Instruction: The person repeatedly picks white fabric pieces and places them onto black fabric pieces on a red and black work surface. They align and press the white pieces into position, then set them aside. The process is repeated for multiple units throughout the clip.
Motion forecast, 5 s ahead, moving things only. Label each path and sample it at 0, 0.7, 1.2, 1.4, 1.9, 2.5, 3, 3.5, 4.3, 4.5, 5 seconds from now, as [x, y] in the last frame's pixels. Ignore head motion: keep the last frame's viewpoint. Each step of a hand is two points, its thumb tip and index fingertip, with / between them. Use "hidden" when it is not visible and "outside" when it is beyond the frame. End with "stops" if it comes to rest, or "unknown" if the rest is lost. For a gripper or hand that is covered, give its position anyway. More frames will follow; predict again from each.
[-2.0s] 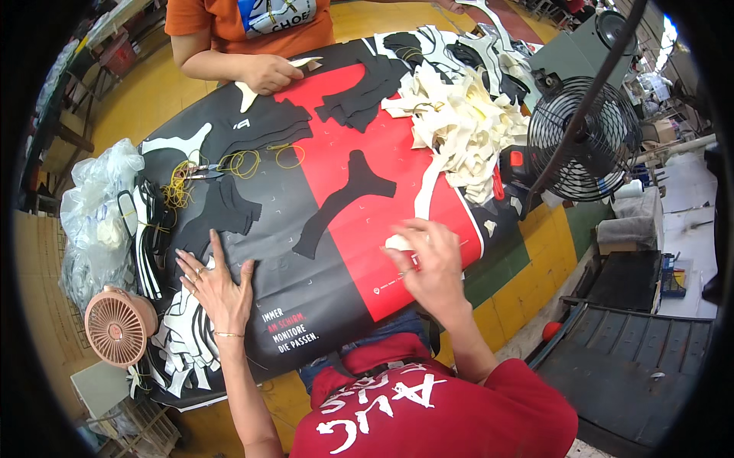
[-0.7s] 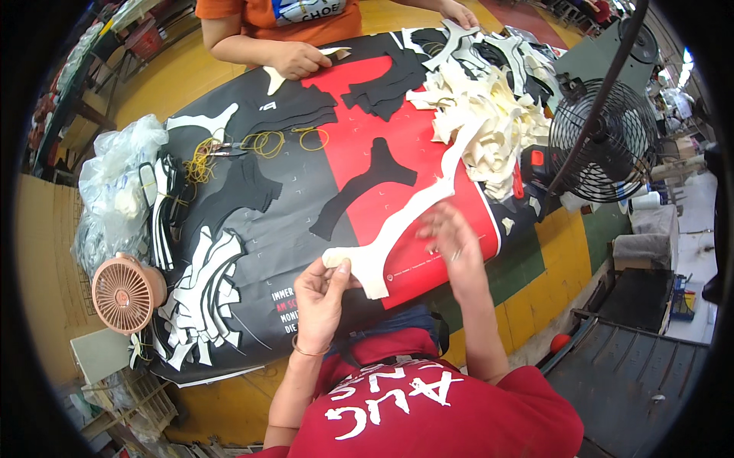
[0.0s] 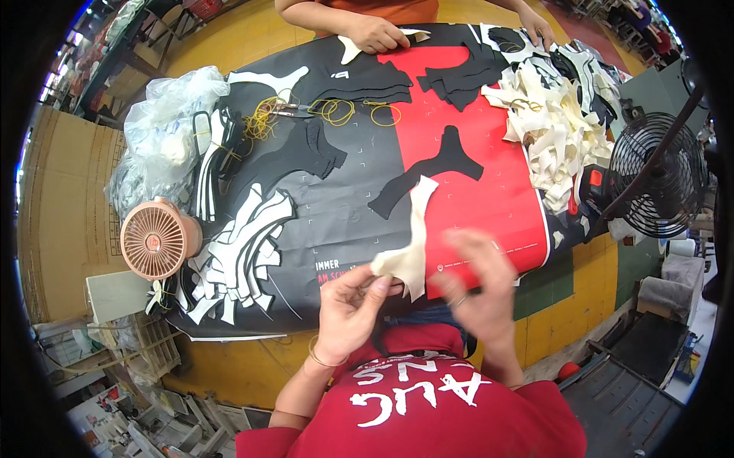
white Y-shaped fabric piece: [414, 250] [417, 266] [417, 273] [414, 273] [413, 270] [408, 273] [406, 270] [400, 280] [172, 338] [216, 321] [339, 289]
black Y-shaped fabric piece: [431, 167] [431, 167] [431, 167] [431, 167] [431, 167] [431, 167] hidden hidden hidden hidden [377, 233]
cream Y-shaped backing paper: hidden hidden hidden hidden hidden hidden hidden [418, 290] [532, 200] [519, 185] [519, 185]
left hand: [384, 279]/[392, 262] [419, 276]/[412, 245] [408, 275]/[409, 255] [403, 273]/[406, 253] [404, 272]/[404, 248] [406, 276]/[407, 247] [396, 286]/[394, 276] [394, 296]/[396, 292] [142, 336]/[129, 311] [190, 296]/[176, 281] [328, 276]/[322, 257]
right hand: [441, 269]/[460, 231] [435, 269]/[413, 267] [433, 274]/[412, 271] [430, 274]/[410, 272] [432, 272]/[412, 271] [417, 278]/[416, 270] [414, 276]/[416, 270] [414, 277]/[418, 273] [561, 208]/[568, 204] [516, 196]/[533, 168] [366, 277]/[369, 247]

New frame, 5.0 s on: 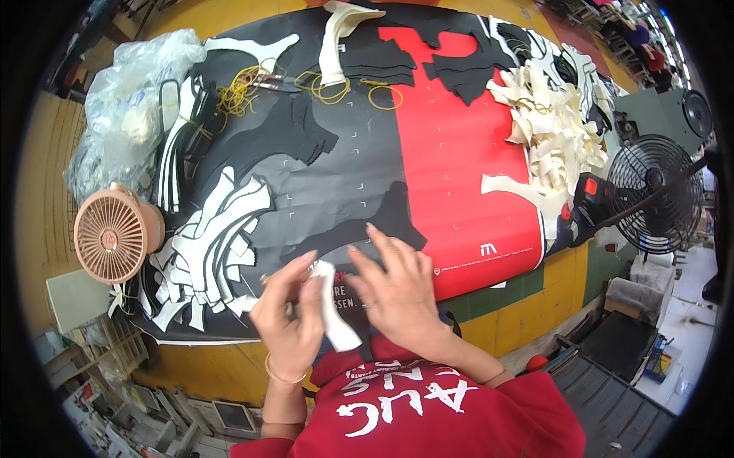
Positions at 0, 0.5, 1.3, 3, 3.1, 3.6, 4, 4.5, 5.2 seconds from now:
white Y-shaped fabric piece: [326, 295] [389, 241] [384, 230] [392, 229] [389, 224] [368, 232] [391, 277] [391, 224] [388, 223]
black Y-shaped fabric piece: [365, 229] [384, 227] stops
left hand: [312, 279]/[306, 258] [370, 242]/[365, 210] [357, 229]/[362, 219] [369, 232]/[382, 197] [371, 236]/[378, 205] [351, 222]/[352, 214] [348, 280]/[362, 279] [367, 225]/[374, 215] [367, 227]/[376, 214]
right hand: [353, 279]/[357, 245] [407, 237]/[422, 215] [403, 224]/[403, 210] [413, 230]/[417, 202] [412, 232]/[417, 199] [403, 252]/[419, 204] [418, 251]/[407, 212] [404, 230]/[411, 218] [403, 225]/[403, 208]

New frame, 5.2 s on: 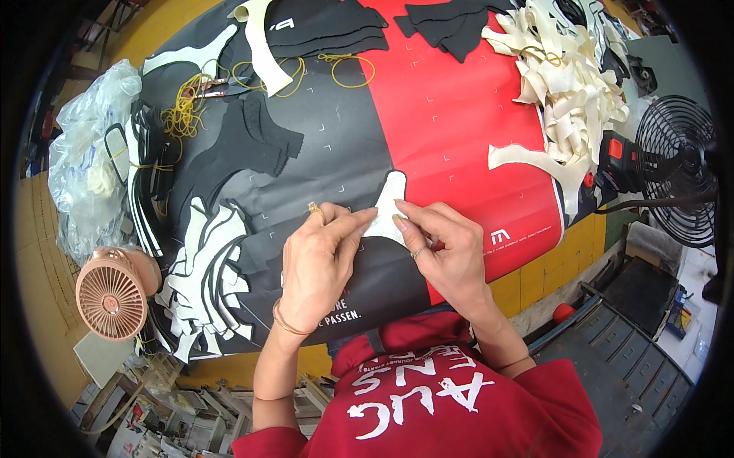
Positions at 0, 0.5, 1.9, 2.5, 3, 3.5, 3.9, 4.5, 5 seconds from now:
white Y-shaped fabric piece: [383, 221] [383, 220] [392, 212] [399, 197] [375, 222] [375, 220] [363, 226] [353, 237] [368, 215]
left hand: [359, 229]/[368, 211] [360, 228]/[368, 210] [377, 229]/[377, 202] [395, 221]/[392, 197] [347, 243]/[340, 230] [348, 244]/[337, 228] [327, 270]/[313, 248] [324, 270]/[305, 257] [374, 304]/[334, 262]
right hand: [400, 221]/[398, 201] [399, 218]/[397, 199] [421, 224]/[435, 182] [395, 243]/[405, 189] [380, 259]/[383, 193] [371, 268]/[377, 201] [356, 287]/[357, 223] unknown

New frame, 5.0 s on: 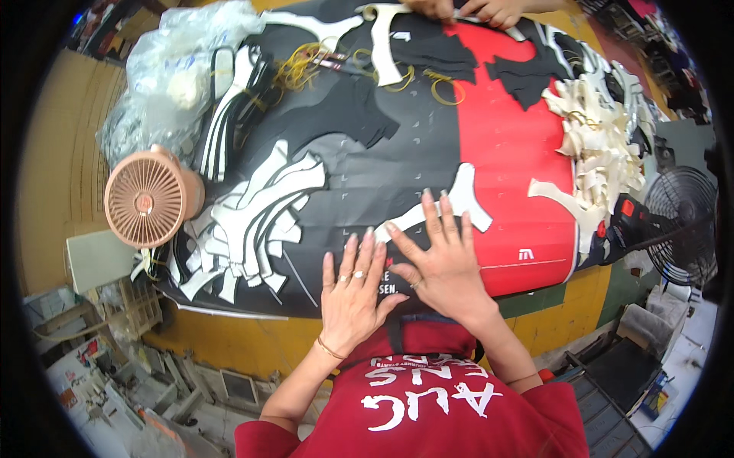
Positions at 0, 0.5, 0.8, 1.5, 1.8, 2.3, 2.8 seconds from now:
white Y-shaped fabric piece: [422, 213] [422, 213] [422, 213] [268, 185] stops
black Y-shaped fabric piece: [422, 215] [422, 215] [422, 215] [270, 187] stops
left hand: [401, 295]/[380, 245] [389, 285]/[367, 238] [399, 219]/[386, 188] [233, 198]/[219, 176] [445, 197]/[449, 184] [505, 186]/[505, 170] [519, 202]/[515, 198]
right hand: [394, 268]/[389, 225] [425, 234]/[451, 190] [426, 226]/[449, 183] [544, 206]/[551, 199] [511, 188]/[523, 189] [528, 193]/[529, 198] [544, 212]/[553, 212]

